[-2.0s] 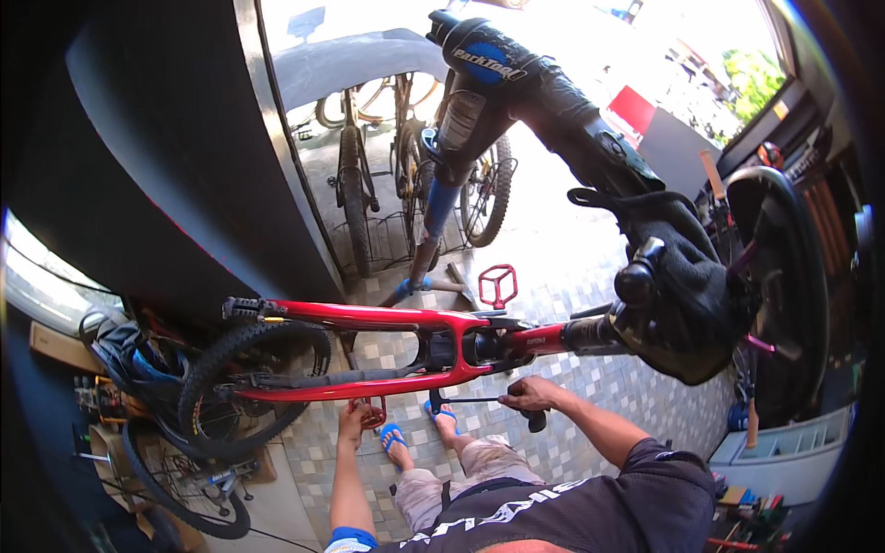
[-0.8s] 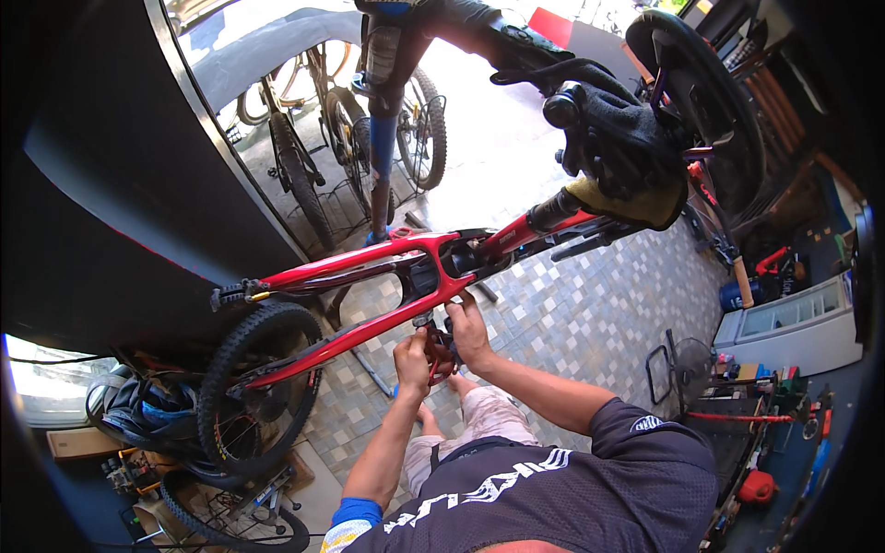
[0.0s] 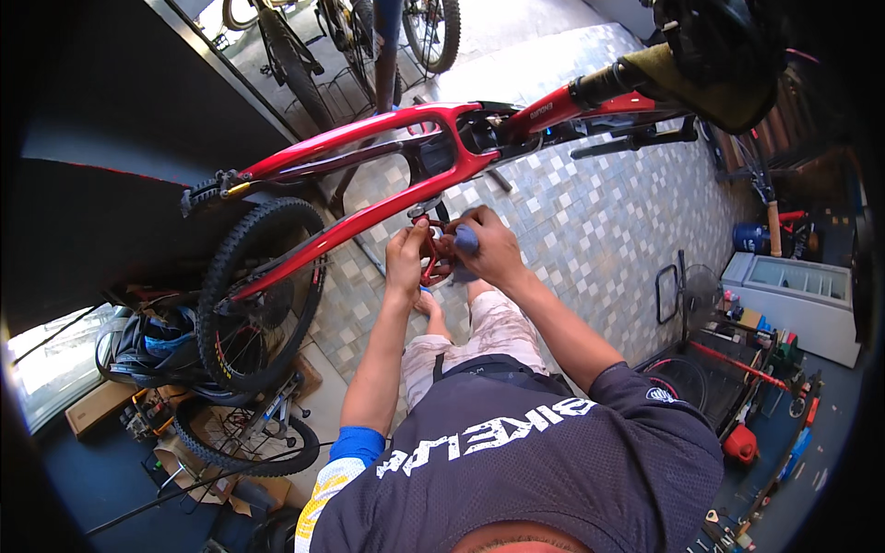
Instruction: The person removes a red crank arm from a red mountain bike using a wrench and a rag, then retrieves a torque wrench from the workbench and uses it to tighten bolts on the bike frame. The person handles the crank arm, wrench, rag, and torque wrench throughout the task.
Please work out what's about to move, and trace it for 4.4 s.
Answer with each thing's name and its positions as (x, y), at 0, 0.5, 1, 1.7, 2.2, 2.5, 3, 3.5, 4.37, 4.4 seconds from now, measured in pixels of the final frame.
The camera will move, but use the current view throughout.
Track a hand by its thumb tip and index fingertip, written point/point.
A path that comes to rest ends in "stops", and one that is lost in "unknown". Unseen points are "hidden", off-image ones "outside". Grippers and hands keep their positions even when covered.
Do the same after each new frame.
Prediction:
crank arm with red chainring and pedal: (430, 246) (411, 252) (408, 252) (375, 260) (370, 250) (378, 255) stops
blue T-handle hex wrench: (442, 217) (445, 211) (446, 221) (443, 227) (442, 232) (469, 224) (462, 263) (457, 233) (445, 229) (445, 230)
dark blue-grey rag: (466, 243) (433, 240) (442, 259) (470, 220) (469, 249) (486, 232) (491, 240) (484, 215) (469, 222) (469, 223)
left hand: (421, 222)/(430, 232) (409, 231)/(409, 239) (389, 228)/(404, 238) (361, 237)/(372, 244) (426, 257)/(397, 236) (473, 266)/(463, 264) (480, 259)/(483, 262) (347, 242)/(365, 244) (372, 240)/(377, 248) (373, 241)/(378, 249)
right hand: (448, 243)/(453, 227) (431, 259)/(425, 235) (430, 260)/(426, 247) (557, 206)/(530, 207) (546, 197)/(518, 212) (534, 194)/(515, 197) (543, 220)/(524, 222) (545, 200)/(522, 202) (540, 210)/(514, 211) (538, 212)/(513, 213)

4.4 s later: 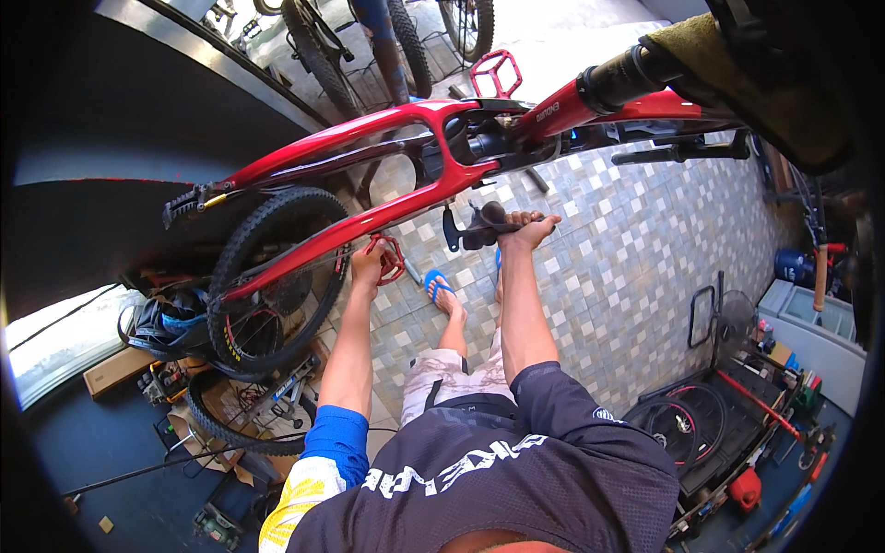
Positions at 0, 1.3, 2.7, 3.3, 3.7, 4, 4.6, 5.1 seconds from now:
crank arm with red chainring and pedal: (387, 254) (387, 263) (404, 259) (377, 252) (382, 243) (409, 253) (381, 259) (380, 257)
blue T-handle hex wrench: (460, 231) (474, 232) (482, 261) (464, 227) (467, 224) (473, 225) (454, 227) (449, 216)
dark blue-grey rag: (487, 225) (509, 230) (516, 268) (506, 227) (510, 219) (512, 232) (478, 226) (460, 239)
left hand: (383, 238)/(388, 246) (385, 244)/(389, 253) (406, 257)/(412, 253) (379, 250)/(386, 252) (386, 243)/(392, 249) (408, 249)/(419, 248) (382, 254)/(390, 255) (381, 255)/(388, 256)
right hand: (564, 219)/(535, 219) (546, 188)/(543, 202) (566, 195)/(558, 225) (565, 187)/(560, 205) (565, 185)/(558, 201) (561, 187)/(551, 213) (485, 219)/(491, 244) (442, 263)/(462, 274)

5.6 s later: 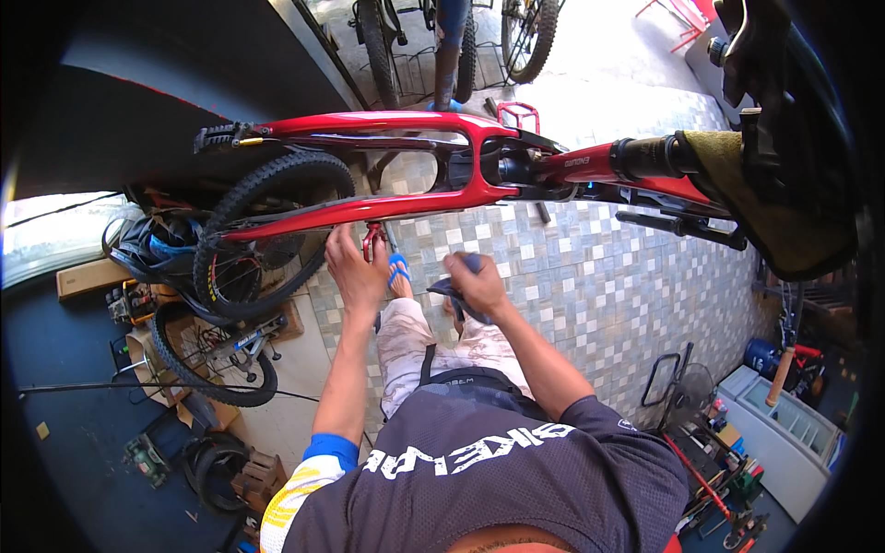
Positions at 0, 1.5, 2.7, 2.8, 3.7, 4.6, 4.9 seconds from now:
dark blue-grey rag: (458, 286) (432, 349) (416, 332) (419, 330) (433, 331) (426, 335) (427, 319)
left hand: (379, 242)/(349, 222) (460, 269)/(464, 272) (372, 247)/(380, 234) (372, 247)/(381, 235) (378, 252)/(389, 235) stops
right hand: (446, 259)/(452, 282) (467, 310)/(438, 316) (471, 310)/(457, 300) (462, 310)/(449, 305) (459, 306)/(463, 298) (466, 305)/(445, 305) (452, 312)/(464, 298)

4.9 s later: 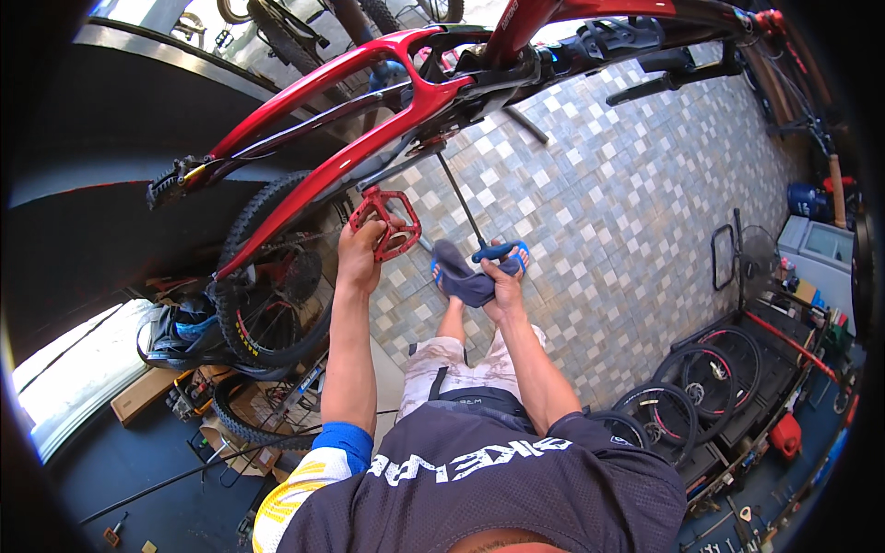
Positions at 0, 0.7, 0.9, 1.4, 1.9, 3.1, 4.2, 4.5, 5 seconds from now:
crank arm with red chainring and pedal: (384, 213) (389, 212) (393, 209) (395, 209) (396, 209) (412, 203) (431, 199) stops
blue T-handle hex wrench: (467, 213) (466, 210) (465, 210) (466, 210) (468, 209) (467, 210) (479, 234) (478, 235) (478, 227)
dark blue-grey rag: (463, 278) (474, 284) (480, 266) (467, 284) (463, 288) (472, 279) (475, 278) (462, 302) (473, 271)
left hand: (380, 224)/(385, 200) (383, 224)/(389, 207) (387, 222)/(392, 204) (391, 222)/(397, 201) (394, 225)/(399, 205) (408, 219)/(414, 196) (426, 218)/(433, 192) stops
right hand: (485, 260)/(492, 242) (482, 254)/(483, 242) (476, 264)/(486, 244) (494, 254)/(488, 246) (499, 251)/(491, 244) (492, 250)/(478, 249) (473, 265)/(484, 251) (507, 247)/(484, 245) (483, 257)/(492, 245)

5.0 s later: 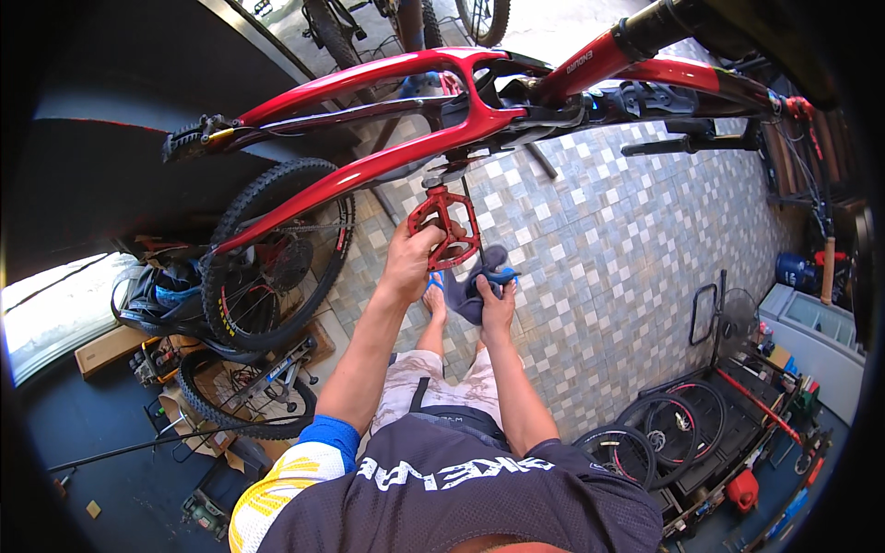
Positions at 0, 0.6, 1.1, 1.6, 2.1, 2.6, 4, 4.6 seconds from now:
crank arm with red chainring and pedal: (444, 214) (440, 215) (439, 215) (441, 214) (434, 215) (433, 218) (426, 272) (468, 312)
dark blue-grey rag: (467, 290) (468, 307) (458, 310) (470, 292) (466, 313) (468, 312) (493, 289) hidden
left hand: (439, 234)/(449, 207) (434, 234)/(443, 207) (435, 234)/(444, 207) (436, 234)/(446, 206) (429, 236)/(438, 207) (428, 239)/(437, 211) (444, 310)/(442, 320) (463, 366)/(453, 359)
right hand: (480, 278)/(490, 269) (487, 281)/(479, 273) (511, 279)/(492, 273) (480, 280)/(489, 271) (505, 279)/(478, 281) (510, 280)/(488, 266) (505, 261)/(495, 258) (502, 266)/(490, 267)

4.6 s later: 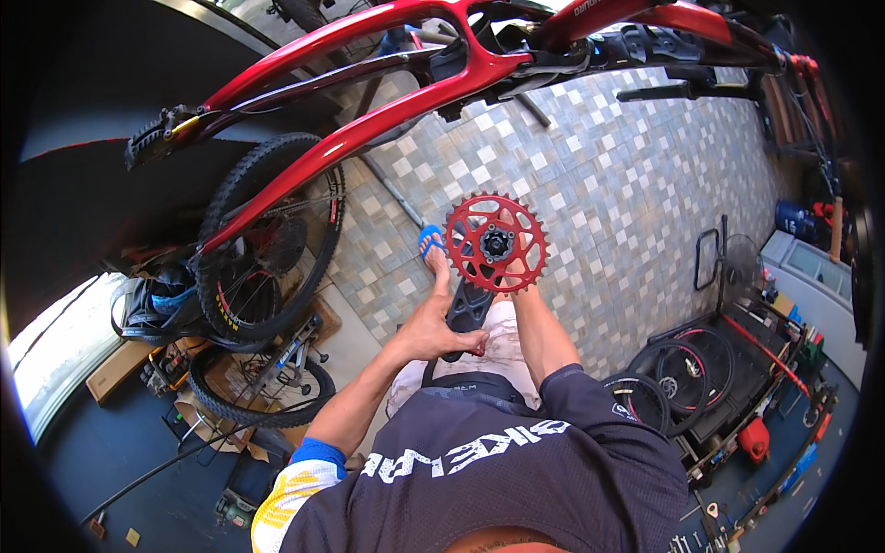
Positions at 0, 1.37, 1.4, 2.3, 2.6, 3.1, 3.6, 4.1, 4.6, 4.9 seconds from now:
crank arm with red chainring and pedal: (481, 276) (409, 259) (409, 257) (405, 255) (397, 254) (397, 252) (396, 268) (412, 361) (428, 487) (451, 524)
dark blue-grey rag: hidden (440, 158) (438, 158) (419, 156) (428, 150) (429, 154) (479, 217) (533, 270) (481, 355) (457, 427)
left hand: (481, 334)/(469, 327) (430, 307)/(413, 315) (429, 306)/(413, 314) (423, 306)/(406, 312) (416, 305)/(400, 312) (414, 303)/(399, 308) (423, 312)/(408, 323) (458, 379)/(457, 388) (465, 479)/(468, 479) (477, 515)/(481, 510)
right hand: (508, 222)/(495, 224) (450, 118)/(459, 117) (449, 117)/(458, 117) (440, 109)/(462, 113) (445, 107)/(463, 111) (446, 112)/(461, 114) (477, 182)/(493, 172) (498, 254)/(505, 236) (446, 377)/(438, 350) (436, 450)/(423, 431)

